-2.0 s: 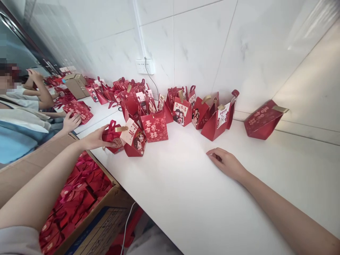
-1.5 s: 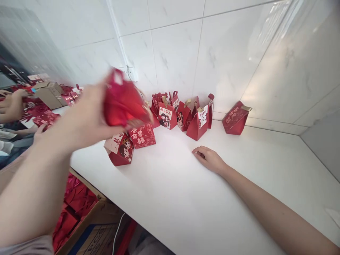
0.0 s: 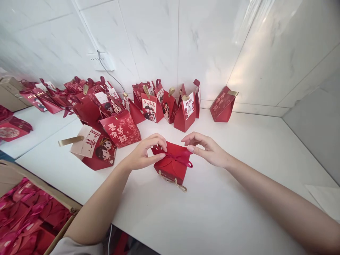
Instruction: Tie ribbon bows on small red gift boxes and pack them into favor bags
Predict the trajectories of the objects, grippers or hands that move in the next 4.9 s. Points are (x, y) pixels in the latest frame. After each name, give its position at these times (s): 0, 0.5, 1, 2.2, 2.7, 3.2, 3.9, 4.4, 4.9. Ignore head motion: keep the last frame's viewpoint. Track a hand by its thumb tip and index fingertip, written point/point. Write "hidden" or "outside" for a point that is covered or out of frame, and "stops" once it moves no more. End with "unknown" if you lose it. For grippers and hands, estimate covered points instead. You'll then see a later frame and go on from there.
left hand: (165, 155)/(166, 153) (165, 152)/(161, 155) (162, 151)/(152, 158) (166, 150)/(155, 157) (167, 149)/(158, 161) (167, 146)/(161, 162) (168, 148)/(155, 158) (169, 146)/(156, 155) (175, 157)/(158, 156)
right hand: (187, 147)/(183, 143) (185, 161)/(197, 167) (188, 148)/(198, 158) (191, 153)/(200, 160) (195, 140)/(195, 142) (178, 172)/(169, 165) (178, 174)/(167, 165) (187, 179)/(183, 186) (190, 159)/(198, 167)

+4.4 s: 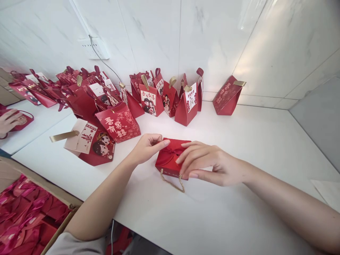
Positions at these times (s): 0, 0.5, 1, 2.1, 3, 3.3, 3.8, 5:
small red gift box with ribbon bow and gold cord handle: (173, 157) (176, 158) (176, 159) (177, 162) (180, 152) (181, 153) stops
left hand: (170, 141)/(155, 150) (176, 153)/(158, 151) (176, 155)/(162, 152) (168, 160)/(159, 155) (165, 154)/(159, 162) (167, 152)/(161, 160) (166, 147)/(162, 156) (169, 147)/(161, 154)
right hand: (191, 177)/(186, 184) (192, 155)/(201, 163) (193, 160)/(193, 162) (190, 150)/(201, 163) (194, 137)/(188, 138) (190, 136)/(190, 139) (193, 137)/(194, 142) (194, 141)/(194, 142)

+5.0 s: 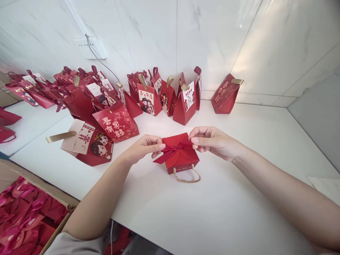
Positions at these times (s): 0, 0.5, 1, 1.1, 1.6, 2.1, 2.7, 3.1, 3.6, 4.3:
left hand: (166, 147)/(158, 154) (166, 145)/(157, 153) (166, 146)/(158, 154) (167, 147)/(159, 154) (166, 148)/(155, 158) (166, 147)/(156, 158) (166, 147)/(157, 156) (166, 147)/(157, 157) (166, 147)/(157, 156) (169, 146)/(160, 144)
right hand: (190, 141)/(190, 141) (191, 132)/(189, 136) (191, 133)/(184, 133) (192, 132)/(185, 129) (189, 136)/(189, 132) (194, 139)/(192, 134) (194, 141)/(193, 137) (191, 138)/(191, 137) (194, 134)/(193, 129) (187, 138)/(188, 137)

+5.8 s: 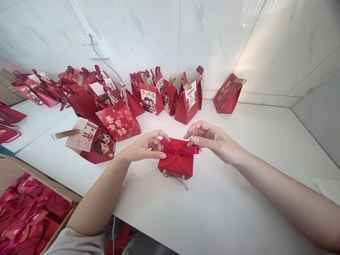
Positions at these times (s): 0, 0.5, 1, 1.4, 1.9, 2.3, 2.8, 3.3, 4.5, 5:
left hand: (167, 156)/(168, 143) (163, 155)/(156, 161) (164, 145)/(158, 157) (165, 151)/(159, 163) (163, 148)/(158, 159) (165, 150)/(159, 160) stops
right hand: (191, 139)/(190, 133) (191, 149)/(191, 160) (190, 144)/(181, 148) (190, 140)/(188, 154) (192, 135)/(176, 132) (187, 140)/(189, 145) (199, 141)/(199, 138) (196, 139)/(194, 138) (196, 140)/(186, 141) (189, 141)/(196, 149)

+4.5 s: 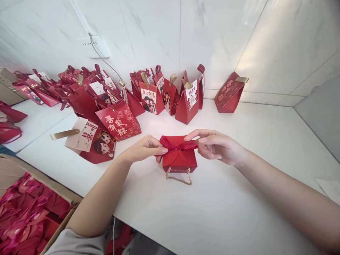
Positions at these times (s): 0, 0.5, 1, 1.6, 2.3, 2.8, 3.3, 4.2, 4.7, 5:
small red gift box with ribbon bow and gold cord handle: (179, 154) (178, 154) (179, 153) (177, 156) (176, 151) (173, 156) (172, 160) stops
left hand: (169, 151)/(160, 162) (167, 151)/(160, 162) (165, 152)/(158, 161) (151, 142)/(155, 133) (168, 144)/(162, 155) (172, 153)/(155, 150) (172, 146)/(156, 150) (178, 159)/(157, 152) (176, 163)/(162, 155) (175, 164)/(166, 158)
right hand: (198, 140)/(187, 141) (190, 142)/(198, 149) (192, 134)/(199, 143) (202, 125)/(201, 125) (168, 190)/(163, 177) (181, 168)/(171, 169) (181, 206)/(187, 209) (193, 150)/(199, 156) (196, 159)/(204, 161) (202, 160)/(215, 158)

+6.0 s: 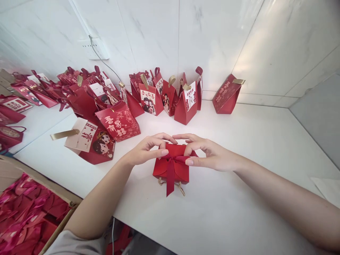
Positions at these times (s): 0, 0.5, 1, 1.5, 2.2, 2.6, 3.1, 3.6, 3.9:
small red gift box with ribbon bow and gold cord handle: (172, 162) (171, 162) (172, 161) (173, 155) (175, 158) (175, 158) (176, 158) (176, 155) (176, 155)
left hand: (170, 151)/(158, 158) (172, 164)/(160, 158) (173, 163)/(160, 157) (173, 154)/(168, 153) (175, 157)/(166, 155) (176, 158)/(167, 155) (176, 157)/(169, 156) (170, 143)/(164, 140) (179, 160)/(169, 153)
right hand: (186, 163)/(189, 164) (187, 151)/(188, 155) (185, 155)/(180, 159) (186, 149)/(183, 154) (188, 150)/(184, 150) (187, 147)/(186, 148) (194, 145)/(191, 144) (195, 142)/(188, 140) (191, 143)/(191, 144)

